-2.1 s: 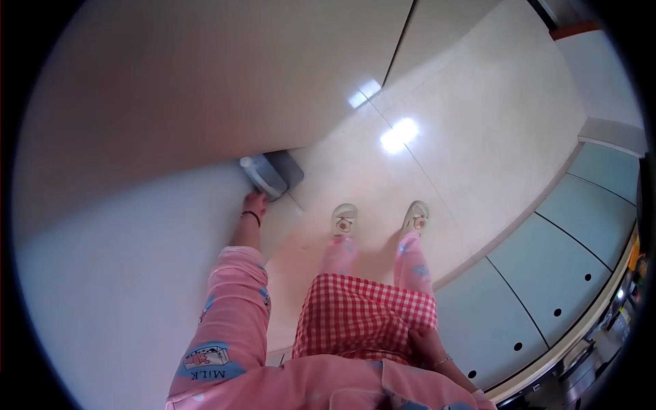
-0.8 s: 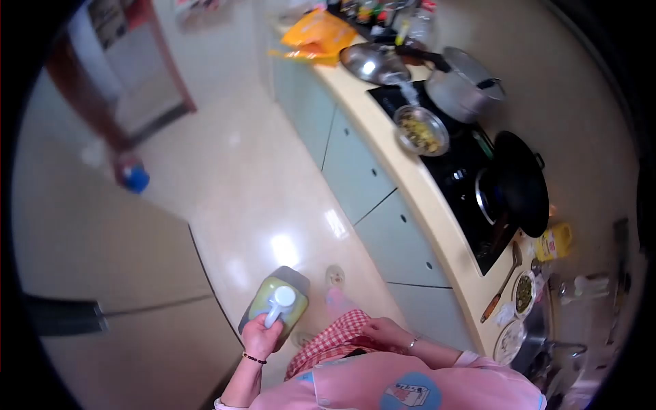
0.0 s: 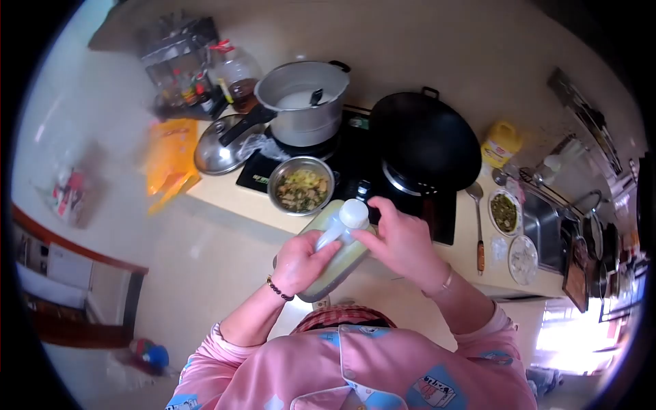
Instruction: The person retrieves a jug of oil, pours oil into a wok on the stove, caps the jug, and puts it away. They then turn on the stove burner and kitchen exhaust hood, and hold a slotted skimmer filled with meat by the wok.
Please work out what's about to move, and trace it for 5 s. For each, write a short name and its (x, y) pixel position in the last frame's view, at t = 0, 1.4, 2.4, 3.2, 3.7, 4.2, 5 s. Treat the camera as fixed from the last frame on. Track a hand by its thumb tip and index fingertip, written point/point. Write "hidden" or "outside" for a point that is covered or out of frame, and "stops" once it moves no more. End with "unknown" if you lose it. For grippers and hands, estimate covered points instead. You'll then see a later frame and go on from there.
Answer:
translucent plastic oil jug: (330, 249) (340, 234) (346, 234) (342, 232) (338, 244) (338, 236) (345, 204)
white screw cap: (354, 213) (374, 194) (457, 246) stops
left hand: (337, 245)/(330, 246) (354, 221)/(343, 224) (353, 223)/(343, 223) (353, 224)/(342, 225) (352, 229)/(346, 228) (360, 208)/(352, 210) (384, 162)/(371, 167)
right hand: (359, 232)/(374, 211) (381, 206)/(367, 194) (450, 248)/(461, 239) (373, 258)/(380, 248) (381, 238)/(368, 240) (383, 227)/(363, 225) (394, 218)/(369, 213)

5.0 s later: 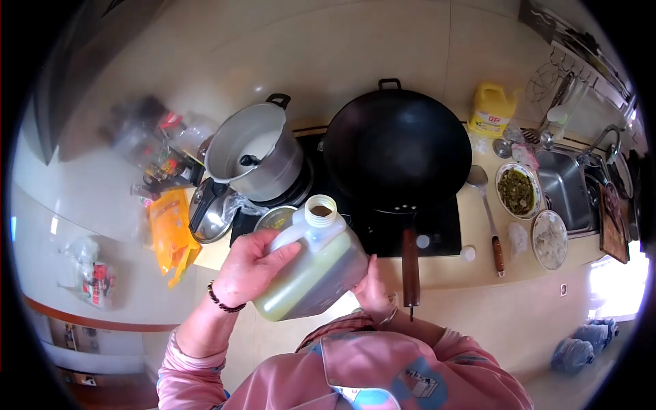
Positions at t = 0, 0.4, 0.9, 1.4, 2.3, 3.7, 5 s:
translucent plastic oil jug: (311, 264) (278, 238) (289, 174) (322, 151) (335, 145) (333, 153) (322, 150)
left hand: (299, 248)/(296, 248) (257, 197)/(257, 207) (299, 91)/(287, 110) (349, 70)/(326, 83) (364, 70)/(343, 78) (368, 73)/(345, 81) (347, 75)/(325, 86)
right hand: (376, 256)/(351, 253) (359, 257)/(335, 249) (373, 210)/(349, 207) (384, 190)/(360, 193) (391, 187)/(359, 194) (393, 192)/(356, 196) (392, 194)/(369, 196)

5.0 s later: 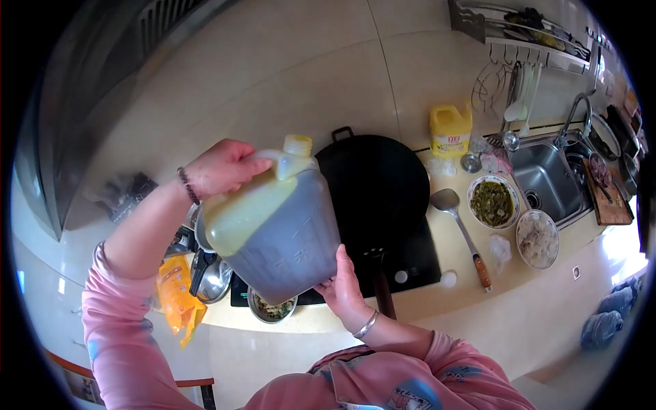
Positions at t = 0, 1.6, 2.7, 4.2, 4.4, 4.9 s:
translucent plastic oil jug: (272, 224) (270, 313) (311, 339) (297, 350) (297, 352) (301, 348)
left hand: (270, 165)/(258, 176) (263, 301)/(255, 300) (306, 335)/(301, 335) (291, 347)/(289, 342) (287, 352)/(285, 349) (286, 349)/(284, 347)
right hand: (345, 247)/(332, 250) (374, 219)/(356, 204) (335, 295)/(332, 284) (333, 324)/(342, 301) (344, 314)/(351, 303) (334, 318)/(334, 306)

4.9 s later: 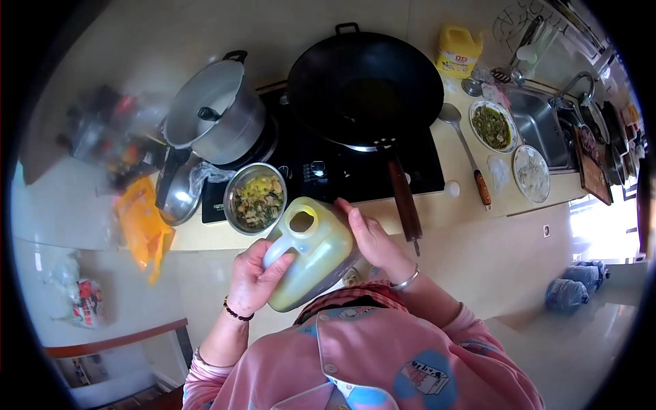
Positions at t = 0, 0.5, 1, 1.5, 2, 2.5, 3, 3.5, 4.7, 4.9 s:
translucent plastic oil jug: (311, 255) (310, 257) (304, 256) (307, 257) (304, 257) (289, 258) (288, 257) (287, 257) (307, 255) (318, 251)
left hand: (290, 258)/(286, 256) (289, 259)/(285, 258) (289, 257)/(284, 254) (286, 266)/(281, 263) (286, 261)/(281, 258) (283, 256)/(280, 255) (284, 254)/(280, 253) (288, 257)/(284, 255) (294, 250)/(288, 251) (303, 248)/(296, 247)
right hand: (353, 210)/(341, 201) (382, 178)/(327, 182) (375, 79)/(366, 65) (348, 192)/(352, 185) (333, 174)/(320, 172) (324, 235)/(293, 216) (327, 225)/(297, 213) (332, 211)/(288, 175) (459, 195)/(462, 181) (448, 197)/(454, 177)

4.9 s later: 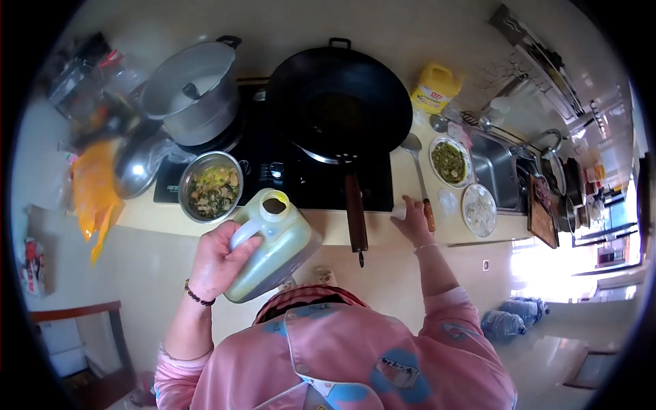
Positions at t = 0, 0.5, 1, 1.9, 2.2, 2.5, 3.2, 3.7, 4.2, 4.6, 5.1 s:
translucent plastic oil jug: (272, 247) (271, 247) (260, 253) (257, 258) (257, 260) (257, 261) (257, 261) (257, 261) (257, 261) (256, 262) (268, 302)
white screw cap: (399, 212) (326, 200) (284, 206) (284, 218) (282, 223) (287, 215) (288, 220) (284, 224) (278, 227) (275, 233) (293, 280)
left hand: (258, 241)/(251, 240) (269, 239)/(261, 239) (273, 243)/(264, 240) (276, 248)/(266, 243) (276, 250)/(265, 244) (276, 250)/(265, 247) (277, 251)/(264, 247) (279, 252)/(267, 246) (276, 254)/(266, 245) (275, 251)/(266, 245) (286, 296)/(276, 291)
right hand: (396, 218)/(405, 201) (340, 212)/(326, 187) (287, 222)/(292, 187) (309, 227)/(279, 203) (308, 225)/(277, 212) (294, 226)/(300, 199) (303, 221)/(300, 201) (292, 222)/(293, 200) (292, 231)/(289, 208) (292, 243)/(280, 217) (344, 230)/(327, 198)

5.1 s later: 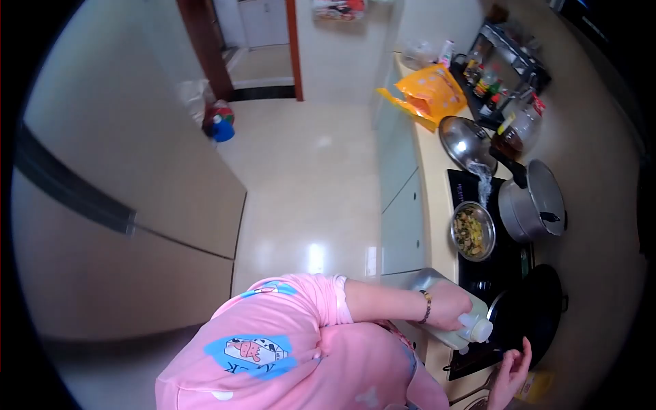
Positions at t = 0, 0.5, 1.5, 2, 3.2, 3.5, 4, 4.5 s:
translucent plastic oil jug: (444, 310) (300, 341) (218, 346) (211, 337) hidden hidden hidden (205, 346)
white screw cap: (481, 330) (383, 318) (213, 349) (197, 343) hidden hidden hidden hidden
left hand: (457, 324)/(455, 316) (355, 332)/(354, 326) (229, 351)/(230, 352) (211, 342)/(209, 345) (226, 354)/(227, 352) (235, 325)/(234, 323) (303, 323)/(304, 318) (281, 342)/(279, 338)
right hand: (509, 353)/(524, 338) (482, 341)/(490, 320) (271, 346)/(272, 338) (272, 342)/(272, 334) (285, 340)/(290, 334) (308, 376)/(316, 370) (428, 383)/(437, 379) (449, 348)/(453, 345)

